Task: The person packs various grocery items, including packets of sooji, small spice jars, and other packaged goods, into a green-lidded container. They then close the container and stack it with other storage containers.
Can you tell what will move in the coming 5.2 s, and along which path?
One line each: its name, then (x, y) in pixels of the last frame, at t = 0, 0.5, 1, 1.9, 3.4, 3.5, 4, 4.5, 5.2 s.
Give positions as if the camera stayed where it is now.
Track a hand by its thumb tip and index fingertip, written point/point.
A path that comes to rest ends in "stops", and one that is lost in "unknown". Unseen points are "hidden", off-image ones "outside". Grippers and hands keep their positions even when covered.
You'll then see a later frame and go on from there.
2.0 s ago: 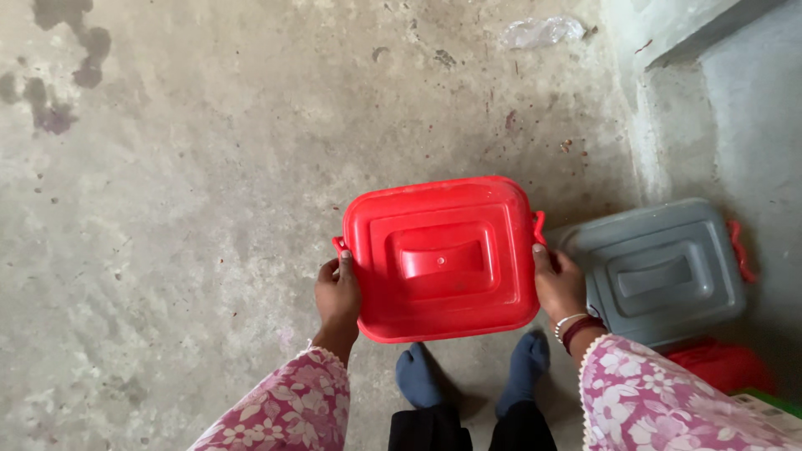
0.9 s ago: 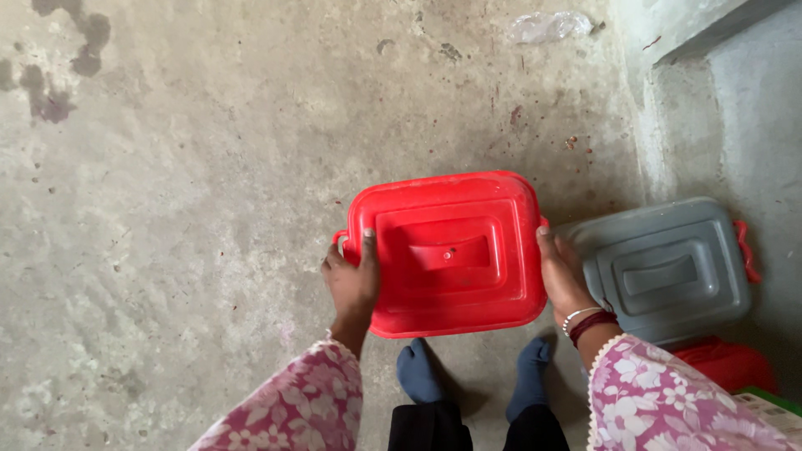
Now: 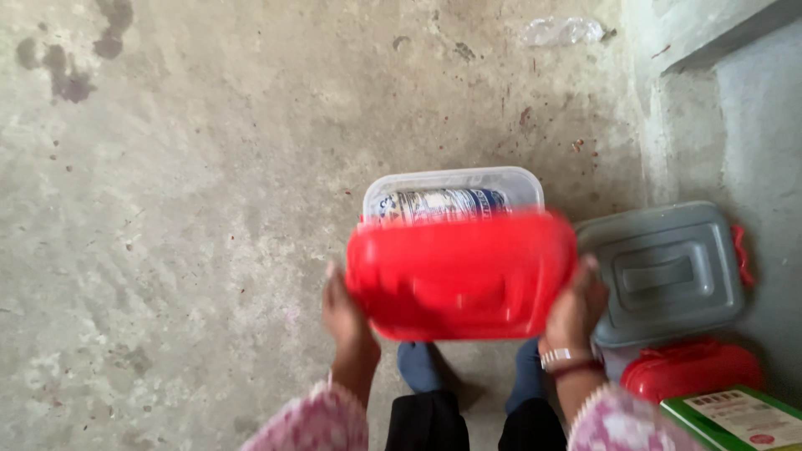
red plastic lid: (460, 278) (451, 444) (450, 434) (443, 338) (457, 362) (456, 374) outside outside (467, 449)
left hand: (334, 279)/(345, 274) (303, 409)/(328, 420) (313, 400)/(339, 421) (318, 326)/(354, 340) (377, 342)/(352, 361) (373, 353)/(348, 372) (381, 419)/outside outside (394, 433)/(360, 441)
right hand: (591, 262)/(567, 269) (590, 404)/(560, 415) (588, 392)/(555, 412) (564, 304)/(536, 318) (532, 328)/(542, 346) (531, 337)/(544, 356) (532, 428)/(548, 448) outside (541, 431)/(563, 405)

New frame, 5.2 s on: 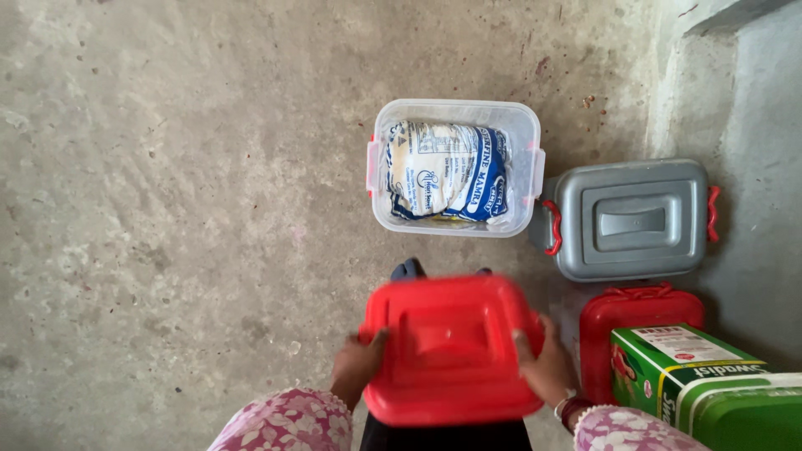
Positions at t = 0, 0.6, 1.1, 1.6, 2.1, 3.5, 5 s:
red plastic lid: (451, 348) (481, 172) (476, 143) (479, 130) (479, 140) (488, 153) (646, 82)
left hand: (388, 329)/(355, 337) (425, 169)/(386, 156) (422, 142)/(384, 131) (423, 131)/(390, 120) (426, 138)/(392, 123) (440, 152)/(406, 120) (601, 66)/(577, 54)
right hand: (519, 337)/(541, 321) (550, 175)/(569, 160) (548, 142)/(565, 127) (550, 135)/(567, 120) (546, 147)/(566, 130) (555, 157)/(574, 137) (791, 7)/(780, 15)

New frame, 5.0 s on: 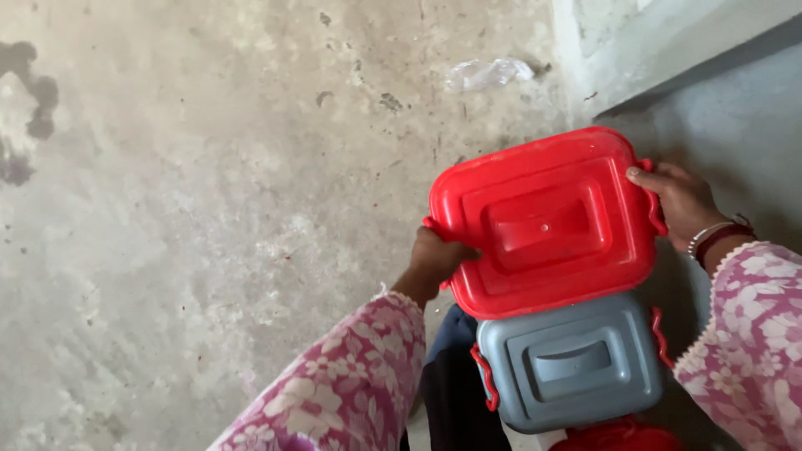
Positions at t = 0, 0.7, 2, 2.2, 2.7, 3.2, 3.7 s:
red plastic lid: (544, 224) (531, 234) (542, 184) stops
left hand: (475, 254)/(457, 235) (476, 259)/(440, 241) (502, 357)/(477, 322) (523, 383)/(504, 370) outside/(515, 426) outside outside
right hand: (634, 172)/(630, 173) (646, 219)/(643, 248) (506, 405)/(507, 391) (531, 412)/(522, 392) outside outside outside

